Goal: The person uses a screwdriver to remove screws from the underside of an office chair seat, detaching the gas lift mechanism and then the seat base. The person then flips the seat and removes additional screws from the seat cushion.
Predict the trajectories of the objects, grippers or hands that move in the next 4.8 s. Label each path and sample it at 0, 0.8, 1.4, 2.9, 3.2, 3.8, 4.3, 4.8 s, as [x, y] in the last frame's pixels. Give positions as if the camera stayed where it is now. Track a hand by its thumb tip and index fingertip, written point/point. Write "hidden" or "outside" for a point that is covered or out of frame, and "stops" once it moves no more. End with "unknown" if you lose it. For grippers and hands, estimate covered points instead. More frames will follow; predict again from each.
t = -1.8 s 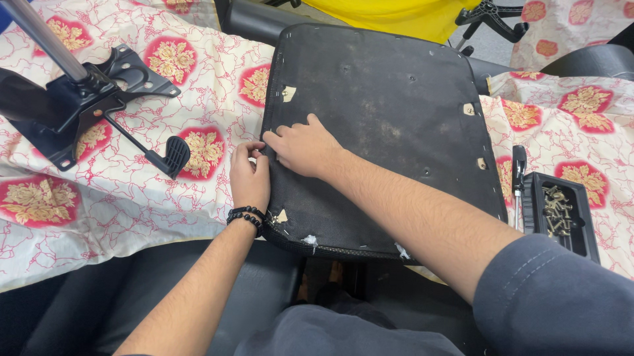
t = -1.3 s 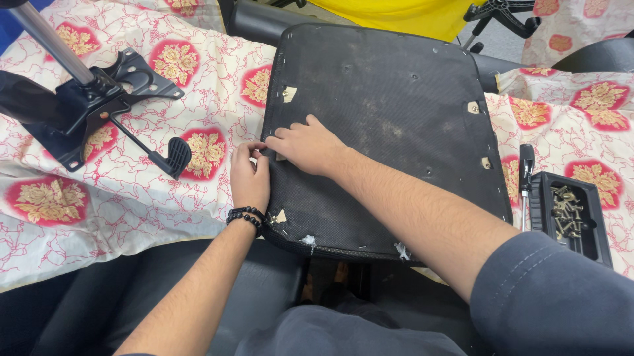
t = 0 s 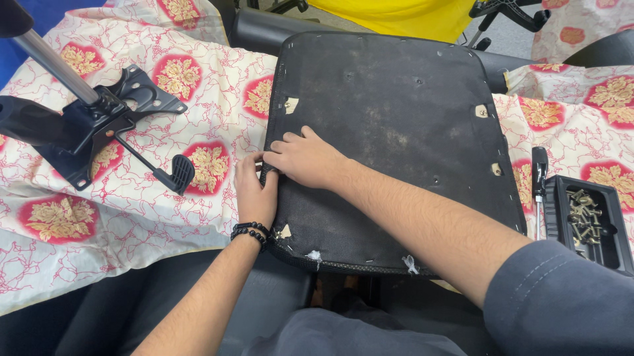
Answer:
right hand: [282, 170]/[270, 158] [282, 165]/[285, 157] [281, 168]/[281, 154] [283, 169]/[274, 159] [280, 166]/[287, 157] [279, 164]/[287, 155] [280, 170]/[282, 155] [281, 172]/[272, 156]

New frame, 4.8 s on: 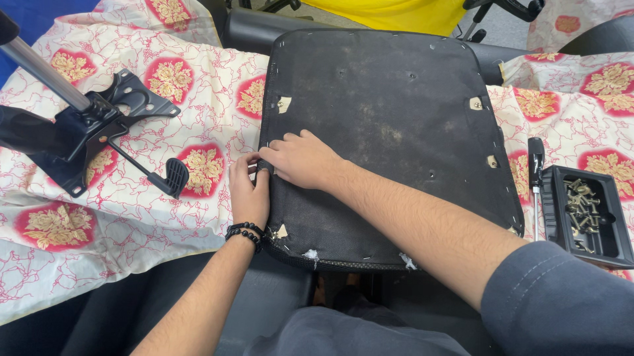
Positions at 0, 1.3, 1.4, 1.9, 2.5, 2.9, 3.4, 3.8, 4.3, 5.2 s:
small metal screw: hidden hidden hidden hidden hidden [271, 156] [400, 150] [500, 145] hidden hidden
left hand: [264, 170]/[257, 155] [264, 170]/[256, 155] [264, 170]/[257, 155] [264, 170]/[257, 155] [265, 169]/[257, 156] [264, 170]/[258, 155] [265, 170]/[259, 155] [278, 171]/[277, 152] [285, 179]/[282, 155] [282, 229]/[257, 192]
right hand: [277, 172]/[268, 156] [279, 171]/[269, 160] [280, 172]/[268, 159] [278, 171]/[268, 156] [278, 169]/[268, 159] [274, 166]/[281, 156] [284, 154]/[278, 146] [511, 151]/[509, 145] [579, 203]/[578, 201] [526, 201]/[538, 209]

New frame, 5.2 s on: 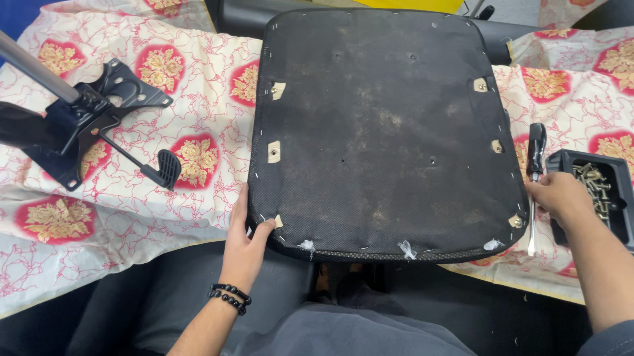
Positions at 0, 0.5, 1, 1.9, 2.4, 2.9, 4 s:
black office chair seat cushion: [383, 131] [377, 131] [378, 125] [367, 130] stops
large black-handled screwdriver: [535, 176] [580, 129] [344, 128] [264, 142] [255, 148] [255, 157] [254, 164]
left hand: [270, 221]/[244, 185] [263, 199]/[236, 164] [241, 197]/[246, 182] [253, 202]/[252, 187] [251, 204]/[253, 189] [248, 203]/[253, 187] [256, 203]/[250, 193]
right hand: [526, 188]/[537, 195] [558, 138]/[555, 140] [332, 134]/[332, 134] [266, 154]/[264, 138] [255, 161]/[264, 153] [253, 171]/[263, 152] [250, 181]/[253, 160]

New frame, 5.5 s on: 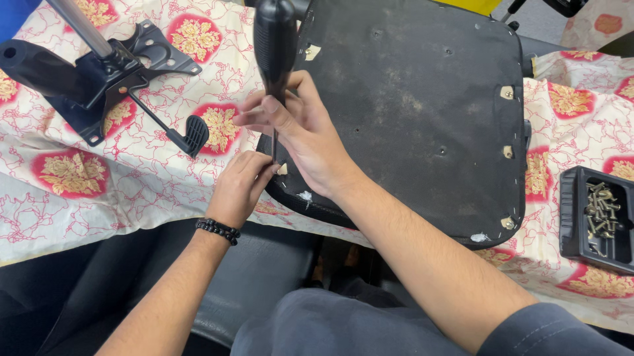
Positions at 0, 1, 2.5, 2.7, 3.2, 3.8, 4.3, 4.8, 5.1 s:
large black-handled screwdriver: [275, 101] [269, 109] [543, 162] stops
small metal screw: [274, 165] [272, 169] hidden hidden hidden [260, 172] hidden hidden hidden
left hand: [275, 170]/[268, 164] [271, 178]/[271, 165] [274, 174]/[262, 171] [267, 171]/[255, 175] [247, 180]/[248, 174] stops
right hand: [272, 102]/[262, 97] [293, 72]/[256, 85] [383, 142]/[381, 131] [309, 172]/[307, 160] [262, 179]/[270, 166] [265, 176]/[270, 159] [272, 177]/[264, 165] [269, 181]/[259, 159] [269, 184]/[250, 164]

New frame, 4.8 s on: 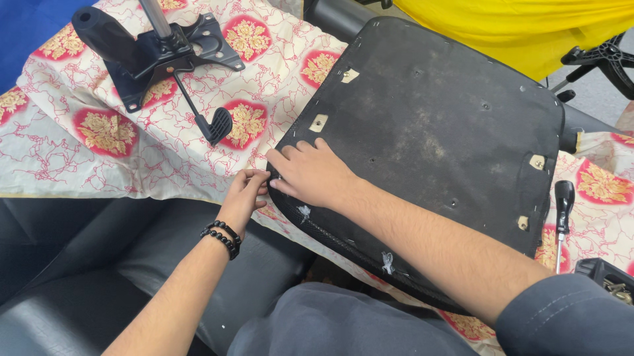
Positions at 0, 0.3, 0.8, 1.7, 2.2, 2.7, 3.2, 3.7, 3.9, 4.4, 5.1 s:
right hand: [283, 184]/[278, 161] [282, 187]/[269, 163] [278, 183]/[268, 161] [274, 176]/[262, 155] [275, 175]/[265, 154] [277, 174]/[275, 153] [278, 174]/[274, 157] [279, 175]/[274, 155] [275, 170]/[279, 154] [275, 173]/[273, 153] [276, 172]/[273, 152]

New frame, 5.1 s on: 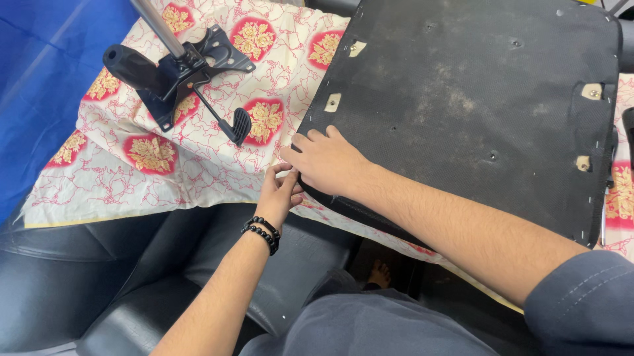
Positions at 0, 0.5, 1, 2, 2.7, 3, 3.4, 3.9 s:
left hand: [295, 170]/[291, 166] [293, 170]/[286, 164] [300, 174]/[294, 159] [304, 180]/[290, 159] [307, 182]/[290, 156] stops

